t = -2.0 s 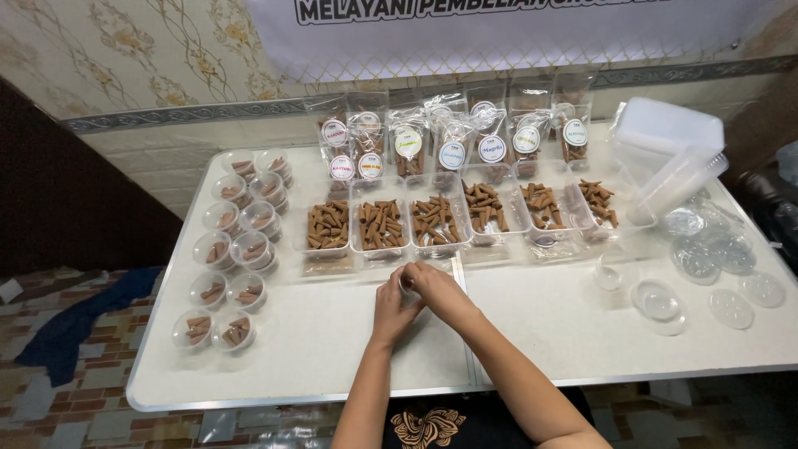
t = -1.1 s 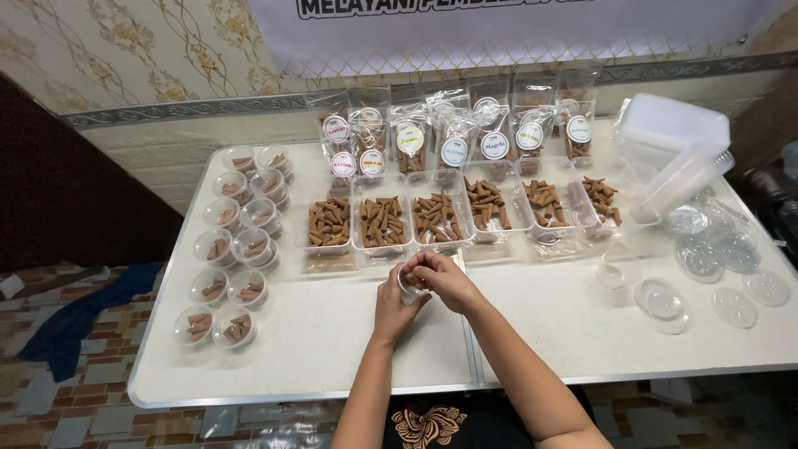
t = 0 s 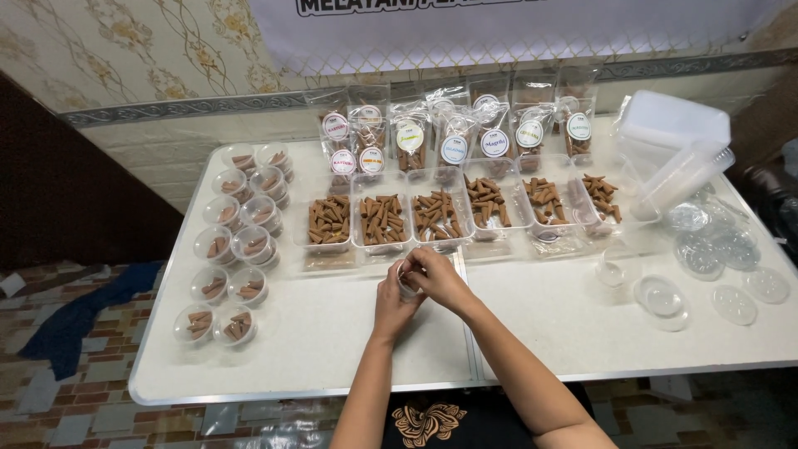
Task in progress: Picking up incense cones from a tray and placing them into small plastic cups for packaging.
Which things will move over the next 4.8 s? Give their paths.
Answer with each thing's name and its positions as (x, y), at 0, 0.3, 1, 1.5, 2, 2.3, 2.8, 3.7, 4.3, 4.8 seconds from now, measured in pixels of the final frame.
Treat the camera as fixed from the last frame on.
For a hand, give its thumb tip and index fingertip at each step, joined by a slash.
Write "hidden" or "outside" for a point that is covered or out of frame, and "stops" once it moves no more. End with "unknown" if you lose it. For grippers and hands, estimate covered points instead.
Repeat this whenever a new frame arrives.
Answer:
small clear plastic cup: (408, 281) (407, 283) (408, 277) (408, 280) (405, 280) (403, 280) (400, 278) (400, 276) (389, 274) (385, 273)
handful of brown incense cones: (408, 276) (408, 276) (408, 276) hidden hidden hidden (400, 278) (399, 277) (389, 276) (386, 276)
left hand: (427, 295)/(407, 263) (431, 293)/(408, 262) (424, 293)/(406, 263) (423, 295)/(409, 263) (423, 296)/(403, 264) (423, 294)/(402, 266) (426, 290)/(396, 263) (422, 292)/(393, 262) (410, 280)/(376, 259) (408, 276)/(372, 258)
right hand: (408, 276)/(407, 271) (410, 279)/(403, 272) (417, 283)/(414, 280) (414, 286)/(415, 283) (415, 284)/(412, 282) (412, 283)/(411, 283) (409, 277)/(404, 280) (410, 284)/(400, 283) (400, 249)/(392, 250) (374, 238)/(374, 236)

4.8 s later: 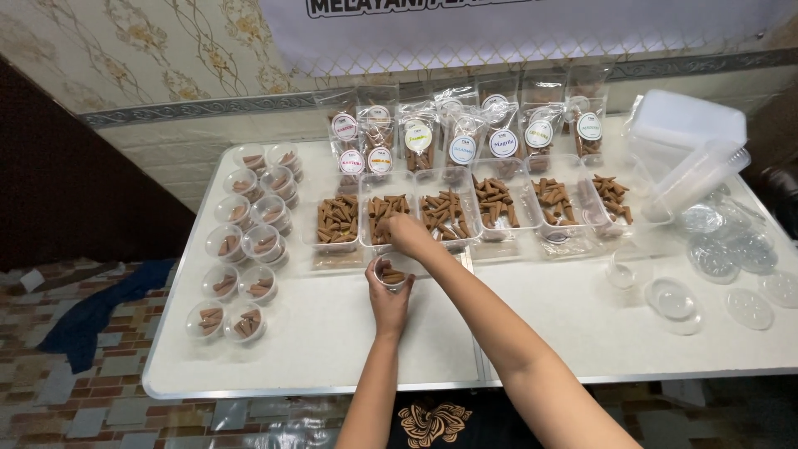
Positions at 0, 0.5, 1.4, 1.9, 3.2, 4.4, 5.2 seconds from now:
brown incense cone: hidden hidden (389, 232) (392, 268) hidden hidden hidden
right hand: (381, 238)/(381, 236) (386, 236)/(382, 241) (385, 235)/(382, 226) (398, 269)/(395, 267) (413, 240)/(399, 234) (375, 243)/(390, 243) (395, 259)/(397, 259)

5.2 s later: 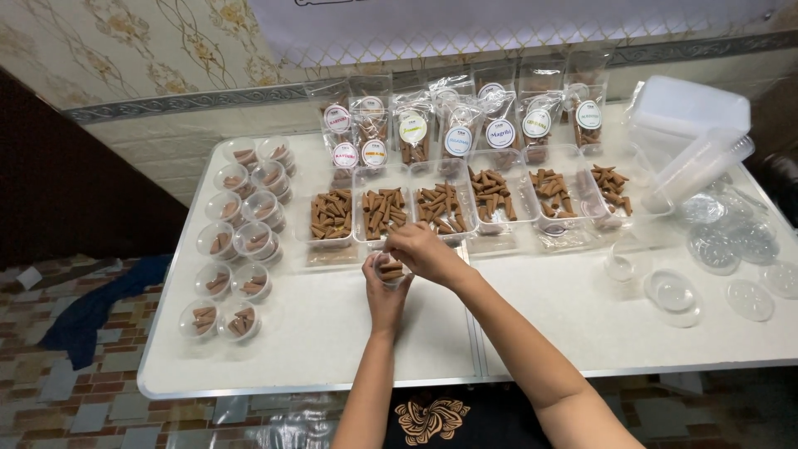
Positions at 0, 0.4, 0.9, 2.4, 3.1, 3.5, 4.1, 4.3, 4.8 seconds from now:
right hand: (391, 254)/(393, 254) (385, 275)/(386, 277) (389, 271)/(387, 270) (370, 237)/(392, 237) (391, 242)/(393, 233) (395, 276)/(391, 271) stops

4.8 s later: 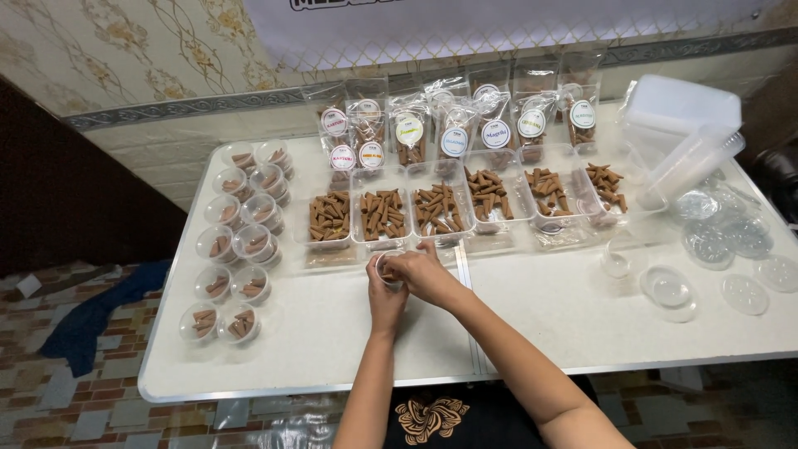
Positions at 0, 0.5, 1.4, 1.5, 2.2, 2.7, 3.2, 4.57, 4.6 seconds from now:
small clear plastic cup: (389, 272) (390, 267) (402, 273) (404, 274) (419, 282) (423, 287) (418, 286) (201, 286) (201, 285)
round clear plastic lid: (666, 287) (666, 287) (666, 287) (666, 286) (667, 283) (426, 283) (419, 282) (200, 282) (200, 282)
left hand: (412, 282)/(383, 255) (414, 273)/(381, 252) (426, 284)/(393, 257) (428, 286)/(396, 257) (439, 298)/(416, 263) (440, 308)/(410, 262) (432, 304)/(416, 269) (229, 285)/(192, 292) (228, 285)/(191, 292)
right hand: (396, 277)/(391, 274) (416, 242)/(406, 244) (599, 259)/(588, 252) (641, 272)/(641, 258) (660, 274)/(705, 256) (417, 304)/(419, 267) (411, 296)/(413, 269) (414, 297)/(428, 265) (413, 297)/(427, 265)

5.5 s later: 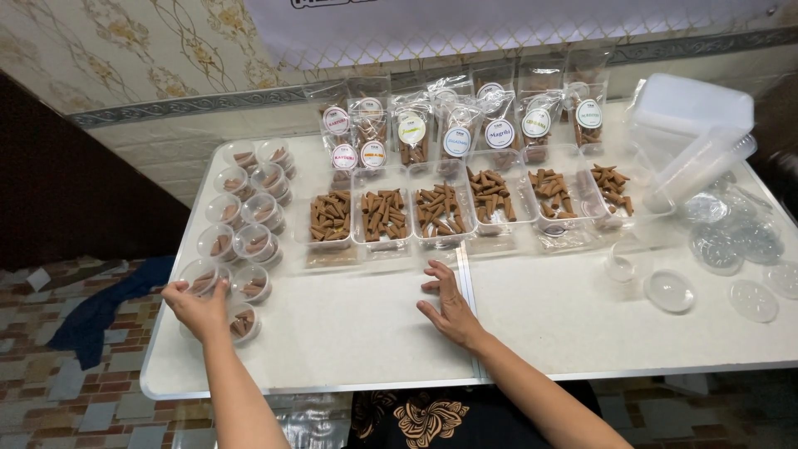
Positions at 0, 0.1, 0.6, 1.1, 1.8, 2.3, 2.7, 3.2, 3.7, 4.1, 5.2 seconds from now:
small clear plastic cup: (622, 264) (622, 264) (622, 264) (622, 264) hidden hidden (618, 280) (611, 274) (496, 282) (437, 292) (363, 273)
left hand: (225, 283)/(186, 287) (226, 284)/(184, 287) (346, 283)/(320, 283) (412, 283)/(404, 275) (417, 284)/(411, 277) (423, 286)/(413, 279) (424, 286)/(414, 278) (426, 287)/(416, 278) (455, 310)/(438, 276) (459, 318)/(434, 270) (389, 277)/(352, 259)
right hand: (416, 300)/(425, 273) (415, 300)/(424, 274) (417, 300)/(423, 276) (506, 268)/(501, 259) (629, 269)/(624, 268) (629, 275)/(624, 259) (619, 279)/(615, 266) (630, 267)/(627, 248) (500, 279)/(492, 271) (443, 302)/(441, 304) (455, 304)/(443, 303)

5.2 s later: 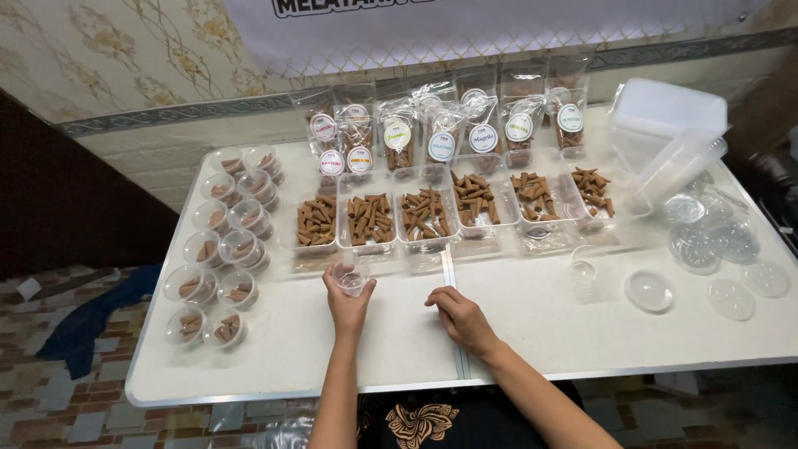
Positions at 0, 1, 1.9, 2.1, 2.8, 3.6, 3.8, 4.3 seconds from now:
handful of brown incense cones: hidden hidden hidden (359, 211) (355, 269) (356, 275) stops
left hand: (375, 281)/(338, 263) (377, 279)/(341, 264) (378, 279)/(343, 262) (378, 280)/(342, 262) (382, 286)/(349, 262) (388, 292)/(357, 263) stops
right hand: (439, 306)/(427, 305) (363, 223)/(348, 207) (358, 224)/(357, 217) (364, 217)/(356, 211) (357, 271)/(357, 273) (364, 273)/(359, 277) stops

